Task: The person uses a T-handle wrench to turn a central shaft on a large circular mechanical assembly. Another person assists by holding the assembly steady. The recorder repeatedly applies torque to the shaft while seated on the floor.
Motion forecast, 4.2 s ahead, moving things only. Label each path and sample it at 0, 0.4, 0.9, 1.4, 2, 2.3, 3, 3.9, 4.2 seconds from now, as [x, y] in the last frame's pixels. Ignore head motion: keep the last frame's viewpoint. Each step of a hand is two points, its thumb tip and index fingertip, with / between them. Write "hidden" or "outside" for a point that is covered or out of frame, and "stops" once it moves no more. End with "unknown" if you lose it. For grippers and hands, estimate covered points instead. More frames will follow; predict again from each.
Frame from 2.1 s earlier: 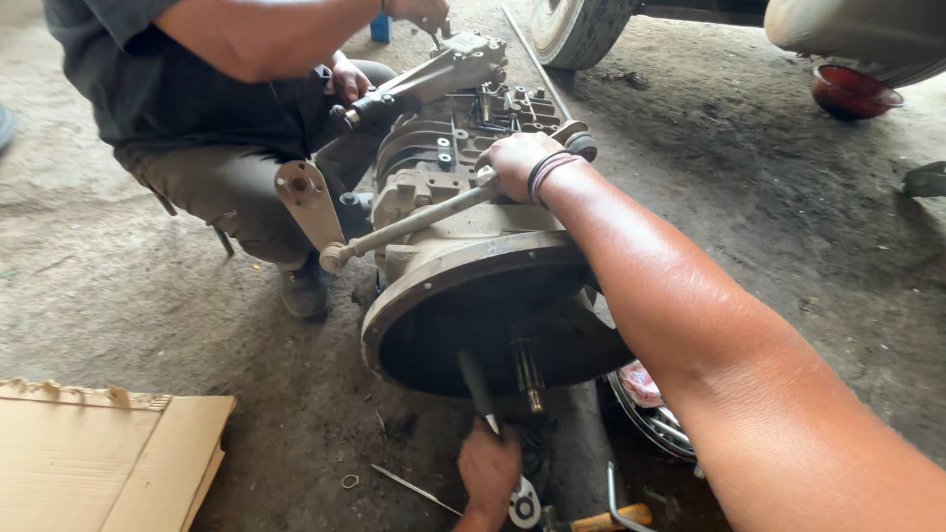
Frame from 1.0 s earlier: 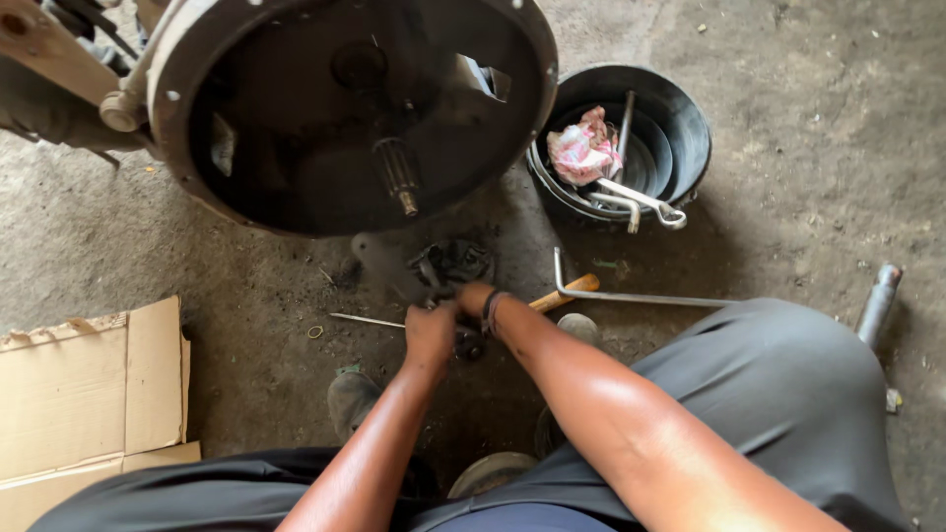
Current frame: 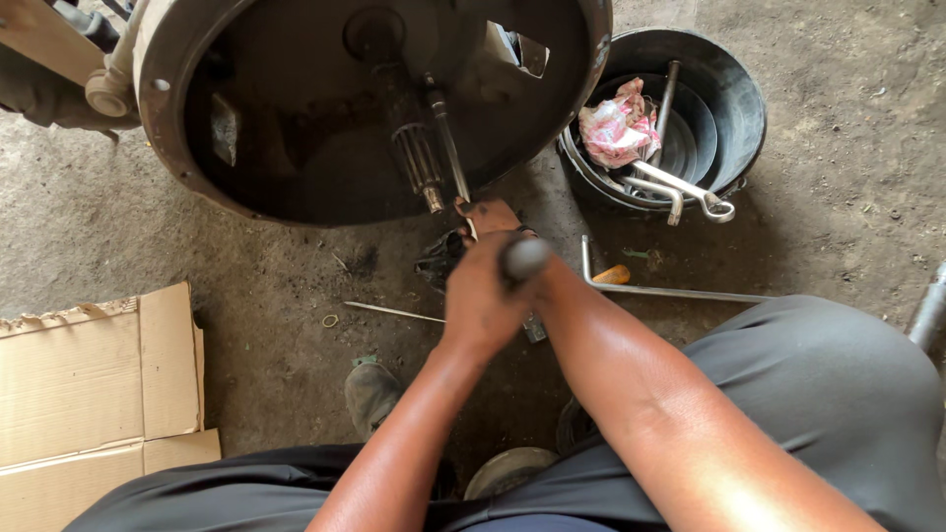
ratchet wrench with dark grip and extension bar: [495, 251] [515, 240] [520, 243] [421, 245] [440, 240] [503, 227] [541, 232] [466, 248] [549, 228]
left hand: [540, 268]/[519, 237] [565, 247]/[540, 215] [566, 258]/[557, 222] [361, 217]/[344, 224] [451, 227]/[443, 228] [540, 213]/[494, 192] [477, 218]/[481, 225] [501, 227]/[501, 216] [489, 211]/[491, 211]
right hand: [455, 199]/[459, 210] [464, 206]/[465, 199] [454, 198]/[460, 211] [470, 179]/[463, 185] [490, 219]/[473, 207] [509, 233]/[504, 216] [489, 234]/[479, 239] [476, 240]/[487, 214] [540, 196]/[541, 211]

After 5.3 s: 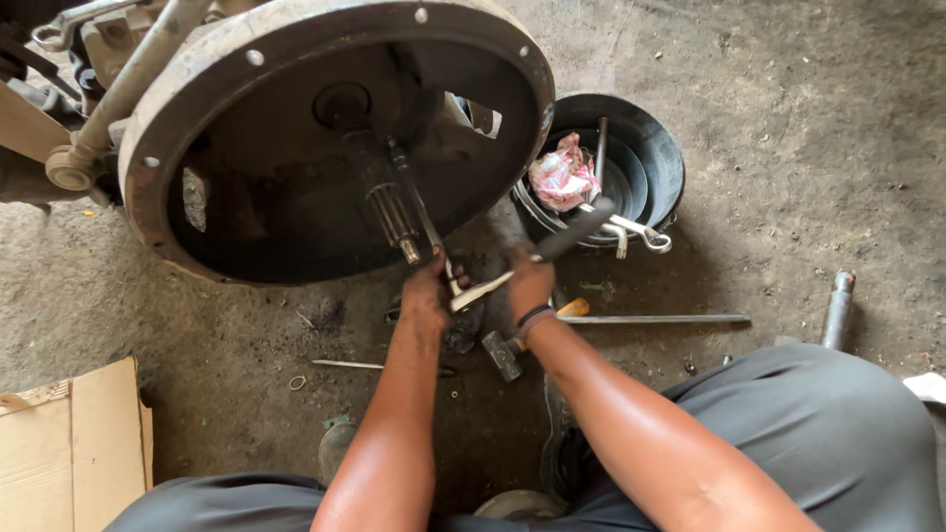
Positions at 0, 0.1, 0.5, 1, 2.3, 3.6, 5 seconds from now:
ratchet wrench with dark grip and extension bar: [503, 278] [509, 279] [498, 268] [432, 289] [378, 328] [369, 312] [367, 315]
left hand: [442, 250]/[452, 256] [439, 248]/[451, 256] [443, 251]/[448, 256] [456, 268]/[457, 271] [434, 312]/[460, 309] [393, 308]/[391, 309] [387, 313]/[391, 316]
right hand: [508, 250]/[500, 262] [513, 251]/[502, 260] [485, 250]/[493, 250] [435, 298]/[446, 283] [389, 352]/[387, 334] [394, 185]/[396, 171] [397, 181]/[399, 188]

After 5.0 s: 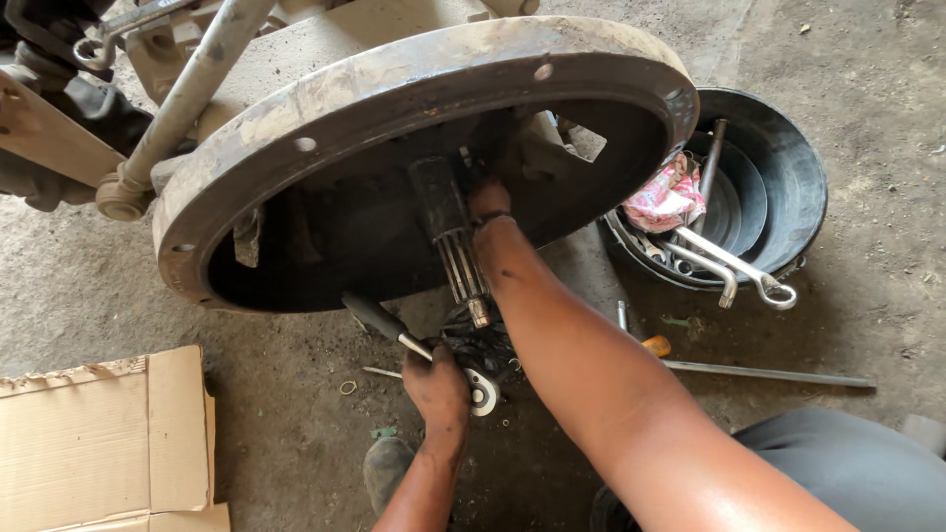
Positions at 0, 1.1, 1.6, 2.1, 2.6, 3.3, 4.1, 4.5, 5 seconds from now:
ratchet wrench with dark grip and extension bar: [415, 346] [415, 354] [413, 354] [375, 346] [385, 368] [415, 370] [399, 363] [419, 343] [433, 364]
short steel bolt: [467, 158] [549, 222] [539, 250] [835, 340] [816, 439] hidden hidden hidden hidden
left hand: [438, 345]/[441, 348] [440, 351]/[436, 346] [438, 352]/[438, 350] [412, 342]/[397, 326] [411, 359]/[404, 345] [474, 370]/[488, 371] [466, 360]/[481, 357] [488, 348]/[486, 335] [494, 352]/[487, 341]
right hand: [461, 172]/[462, 178] [568, 254]/[549, 249] [555, 238]/[540, 233] [856, 338]/[854, 331] [806, 455]/[803, 439] [865, 355]/[890, 327] [495, 340]/[470, 322] [472, 293]/[471, 295] [457, 294]/[454, 290]

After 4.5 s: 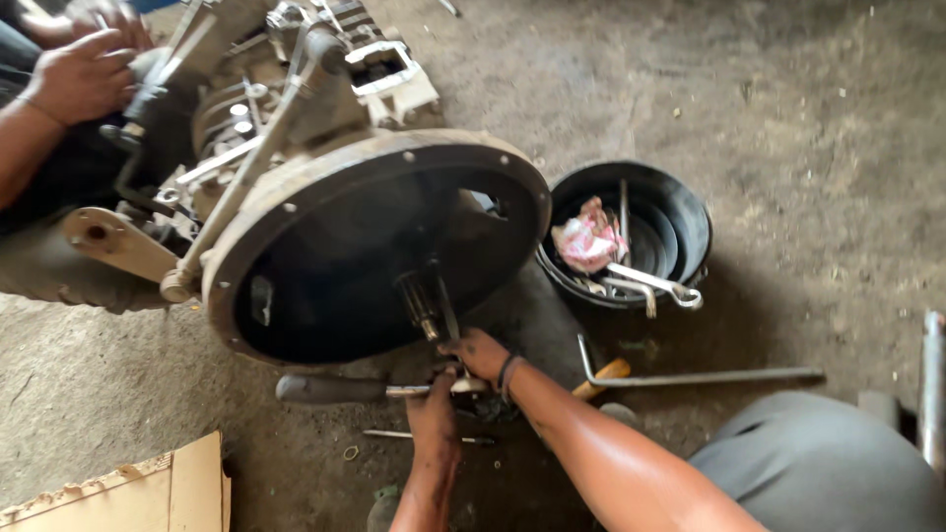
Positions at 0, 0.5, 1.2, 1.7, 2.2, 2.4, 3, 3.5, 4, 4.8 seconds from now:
ratchet wrench with dark grip and extension bar: [402, 390] [414, 405] [431, 368] [415, 387] [420, 413] [409, 416] [427, 404] [407, 404] [515, 344] [423, 375]
left hand: [450, 374]/[449, 366] [455, 376]/[450, 370] [464, 361]/[454, 369] [379, 367]/[369, 367] [398, 446]/[408, 455] [371, 429]/[381, 426] [404, 392]/[402, 385] [383, 401]/[388, 399] [457, 361]/[447, 356] [423, 361]/[445, 345]
right hand: [448, 350]/[449, 353] [434, 351]/[433, 350] [448, 343]/[439, 346] [442, 343]/[446, 357] [435, 358]/[454, 368] [426, 365]/[440, 372] [450, 348]/[459, 362] [444, 385]/[440, 352] [474, 350]/[474, 349] [406, 406]/[423, 366]

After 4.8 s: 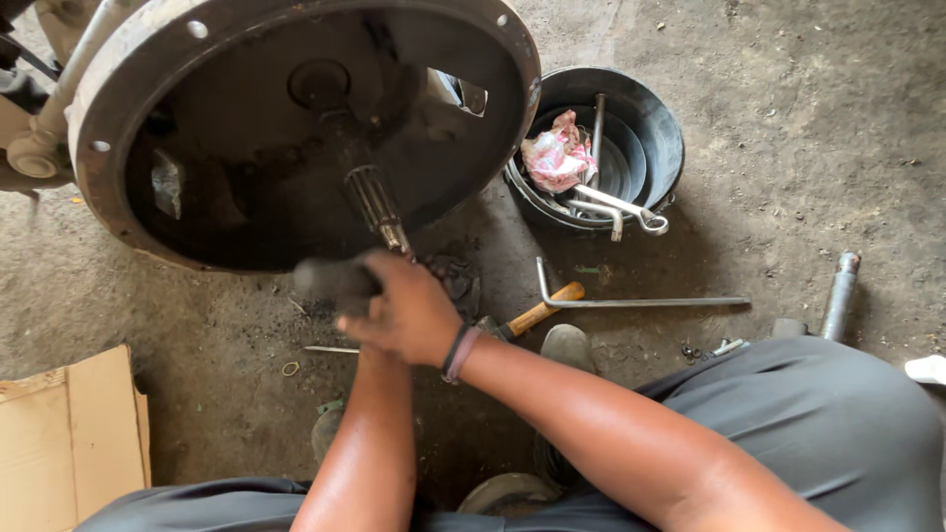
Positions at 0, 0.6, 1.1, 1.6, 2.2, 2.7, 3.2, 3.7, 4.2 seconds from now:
ratchet wrench with dark grip and extension bar: [370, 288] [456, 254] [500, 253] [456, 268] [393, 278] [443, 251] [478, 266] [462, 251] [366, 292]
left hand: [368, 274]/[394, 257] [407, 249]/[425, 250] [435, 249]/[442, 251] [431, 259]/[437, 261] [375, 266]/[398, 258] [417, 251]/[424, 254] [417, 251]/[423, 250] [407, 251]/[413, 254] [388, 265]/[397, 261]
right hand: [352, 320]/[372, 276] [458, 222]/[463, 207] [551, 181]/[545, 183] [459, 210]/[474, 208] [369, 280]/[387, 260] [429, 230]/[420, 242] [550, 203]/[548, 210] [515, 183]/[513, 190] [334, 310]/[342, 286]

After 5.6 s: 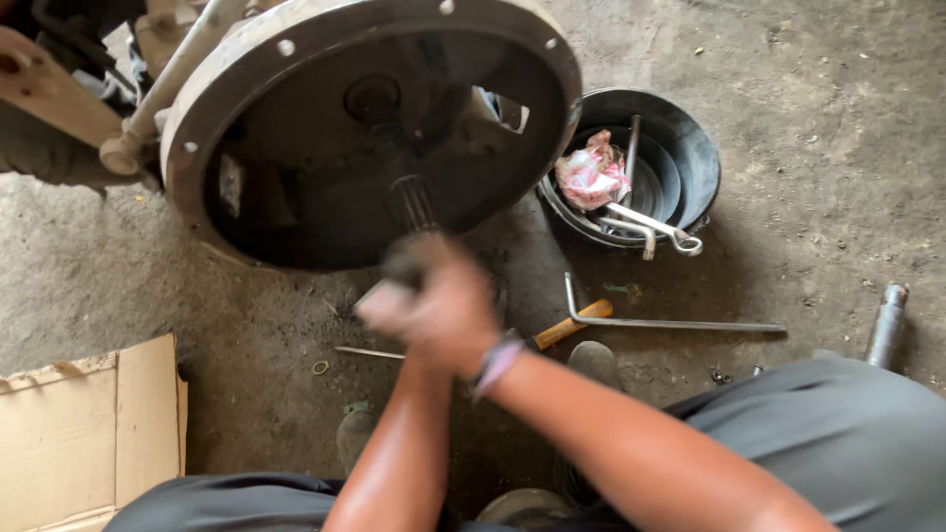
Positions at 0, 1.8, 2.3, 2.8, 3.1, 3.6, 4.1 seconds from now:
ratchet wrench with dark grip and extension bar: [414, 281] [418, 284] [501, 279] [425, 293] [514, 268] [492, 299] [491, 302]
left hand: [426, 269]/[448, 268] [431, 272]/[440, 269] [451, 272]/[457, 282] [415, 282]/[426, 278] [467, 272]/[464, 269] [447, 286]/[438, 281] [451, 292]/[440, 289]
right hand: [428, 291]/[439, 266] [407, 284]/[420, 271] [587, 210]/[576, 212] [395, 279]/[408, 286] [606, 174]/[596, 184] [568, 260]/[562, 267] [562, 258]/[556, 270]

